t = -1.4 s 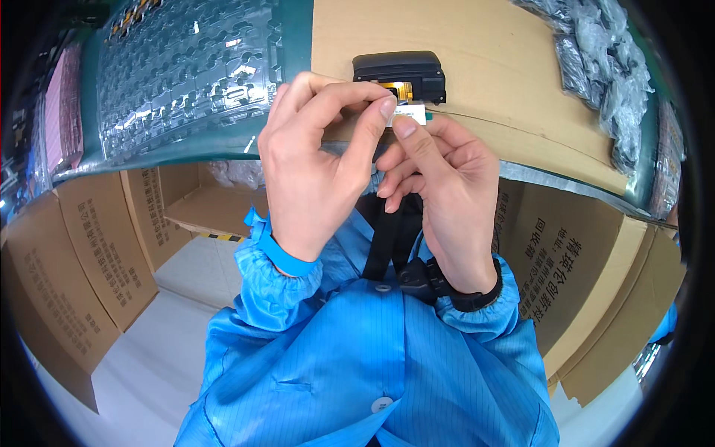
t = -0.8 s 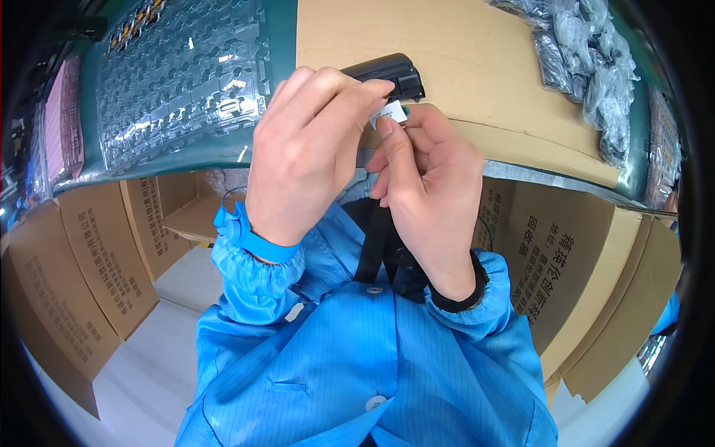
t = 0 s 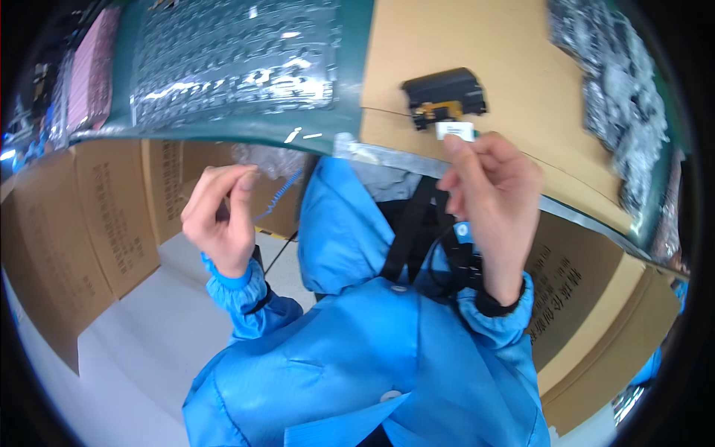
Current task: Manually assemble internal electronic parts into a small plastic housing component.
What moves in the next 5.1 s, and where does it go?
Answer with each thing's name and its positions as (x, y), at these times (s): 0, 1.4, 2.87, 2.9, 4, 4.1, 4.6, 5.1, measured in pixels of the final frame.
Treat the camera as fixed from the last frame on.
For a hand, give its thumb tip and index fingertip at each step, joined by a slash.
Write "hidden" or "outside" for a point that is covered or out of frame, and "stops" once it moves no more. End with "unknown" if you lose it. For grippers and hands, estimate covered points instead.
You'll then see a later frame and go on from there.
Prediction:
black plastic housing: (445, 92) (428, 113) (401, 106) (404, 107) outside outside stops
small display with orange flex cable: (452, 126) (413, 134) (404, 133) (405, 133) outside outside stops
left hand: (249, 174)/(251, 166) (398, 113)/(402, 82) (385, 135)/(347, 84) (386, 133)/(349, 83) (338, 129)/(289, 74) (333, 132)/(291, 83) (161, 180)/(133, 152) outside
right hand: (449, 141)/(450, 159) (456, 167)/(450, 144) (458, 145)/(451, 130) (452, 146)/(442, 132) unknown

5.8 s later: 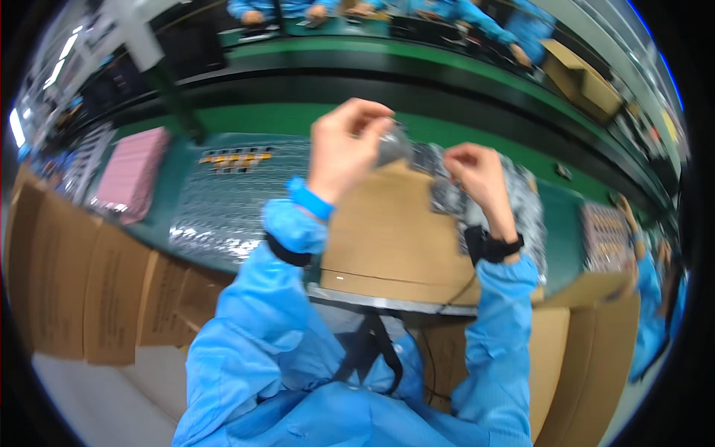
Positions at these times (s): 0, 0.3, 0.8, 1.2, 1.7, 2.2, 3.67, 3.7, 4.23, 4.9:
black plastic housing: (391, 145) (394, 184) (365, 179) (398, 177) hidden hidden (395, 168) stops
black plastic housing: hidden hidden (504, 222) (440, 186) (434, 187) stops
black plastic housing: hidden hidden hidden hidden hidden (451, 210) (437, 227) (435, 226) (411, 234) (371, 242)
bunch of clear plastic bags: (390, 141) (393, 174) (363, 177) (394, 166) (402, 200) (399, 186) (374, 220) (375, 221) (386, 222) (382, 192)
left hand: (393, 127)/(394, 120) (387, 132)/(388, 126) (360, 157)/(353, 154) (385, 129)/(372, 136) (425, 168)/(420, 153) (402, 179)/(404, 165) (403, 195)/(395, 206) (411, 200)/(405, 205) (394, 220)/(397, 212) (384, 165)/(383, 165)
right hand: (452, 164)/(451, 162) (492, 185)/(498, 177) (514, 185)/(513, 183) (479, 163)/(479, 162) (464, 166)/(458, 165) (453, 217)/(449, 204) (458, 225)/(453, 219) (456, 225)/(451, 219) (418, 224)/(419, 220) (495, 194)/(494, 196)

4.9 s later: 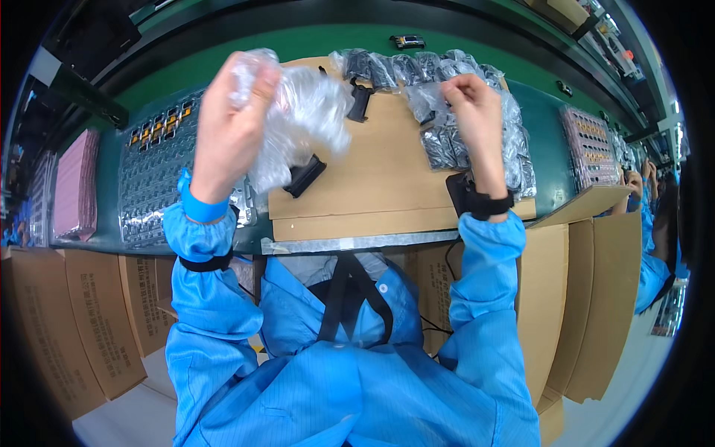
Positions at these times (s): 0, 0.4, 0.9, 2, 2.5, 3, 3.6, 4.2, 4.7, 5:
black plastic housing: (430, 104) (415, 119) (379, 141) (380, 153) stops
black plastic housing: hidden hidden hidden (373, 63) (332, 115) (322, 111) (312, 134) (296, 114) (301, 117) (301, 117)
black plastic housing: hidden hidden hidden hidden hidden hidden hidden (389, 66) (389, 76) (409, 71)
bunch of clear plastic bags: (290, 112) (341, 156) (348, 154) (324, 69) (309, 103) (282, 113) (286, 119) (256, 78) (289, 206) (285, 202)
left hand: (283, 77)/(285, 79) (372, 130)/(363, 105) (367, 132)/(358, 127) (328, 78)/(325, 47) (323, 106)/(320, 82) (300, 94)/(306, 91) (275, 112)/(285, 100) (233, 48)/(241, 53) (283, 184)/(280, 165) (303, 203)/(272, 176)
right hand: (447, 88)/(447, 91) (436, 88)/(433, 90) (392, 126)/(391, 129) (385, 29)/(364, 57) (350, 96)/(351, 90) (349, 94)/(338, 83) (344, 117)/(331, 101) (416, 77)/(407, 65) (401, 88)/(384, 62) (417, 95)/(404, 59)

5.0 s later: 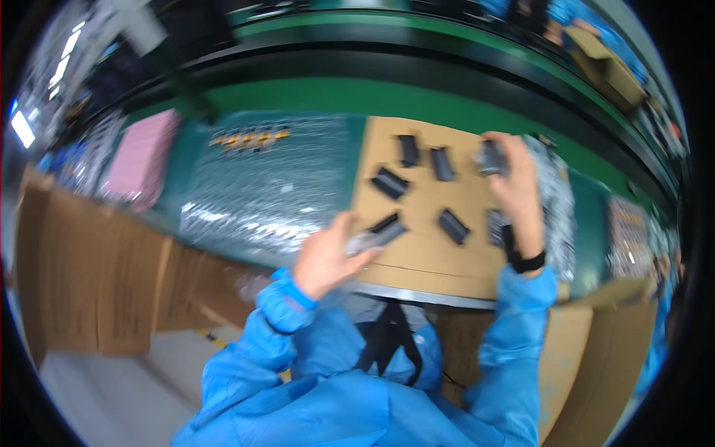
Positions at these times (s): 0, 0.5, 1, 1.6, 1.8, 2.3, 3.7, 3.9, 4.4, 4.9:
black plastic housing: (492, 156) (451, 231) (446, 216) (419, 217) (411, 206) (430, 219) (417, 218) hidden hidden hidden
black plastic housing: hidden hidden hidden hidden hidden (509, 224) (496, 227) (489, 225) (462, 227) (479, 215)
bunch of clear plastic bags: (360, 246) (369, 237) (387, 234) (374, 225) (387, 213) (417, 221) (403, 216) (435, 237) (445, 250) (460, 231)
left hand: (376, 251)/(354, 220) (384, 234)/(361, 218) (394, 229)/(402, 191) (386, 211)/(389, 204) (396, 206)/(401, 201) (419, 205)/(420, 196) (402, 170)/(408, 166) (463, 213)/(460, 193) (453, 210)/(466, 201) (470, 200)/(476, 193)
right hand: (493, 178)/(490, 145) (450, 244)/(452, 214) (444, 210)/(430, 210) (455, 230)/(453, 223) (465, 234)/(462, 229) (468, 244)/(469, 235) (506, 234)/(511, 223) (506, 230)/(506, 222) (497, 250)/(502, 243) (543, 238)/(547, 243)

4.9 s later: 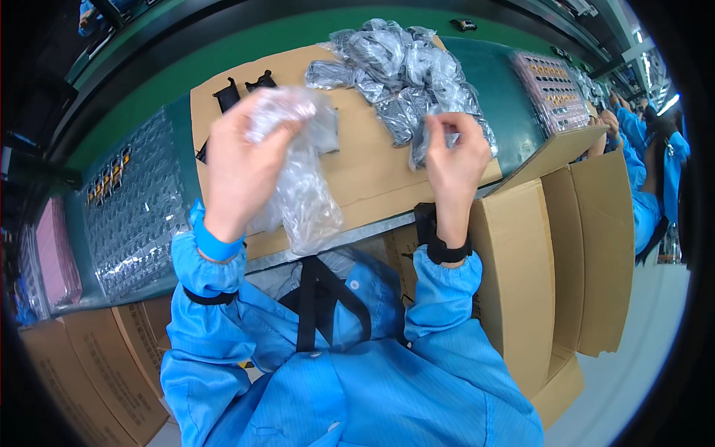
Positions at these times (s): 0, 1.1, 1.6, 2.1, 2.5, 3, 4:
black plastic housing: (425, 143) (370, 155) (370, 139) stops
black plastic housing: hidden (410, 114) (394, 123) (422, 123) (410, 125) (413, 149) (418, 141)
bunch of clear plastic bags: (296, 162) (359, 173) (307, 132) (337, 173) (349, 174) (366, 178) (168, 246)
left hand: (288, 120)/(296, 108) (365, 123)/(378, 104) (283, 82)/(284, 76) (360, 127)/(348, 109) (360, 137)/(360, 124) (389, 140)/(382, 133) (135, 259)/(124, 230)
right hand: (433, 119)/(441, 122) (418, 138)/(423, 134) (389, 145)/(410, 137) (450, 139)/(407, 134) (434, 157)/(405, 146) (425, 171)/(440, 140) (437, 167)/(445, 151)

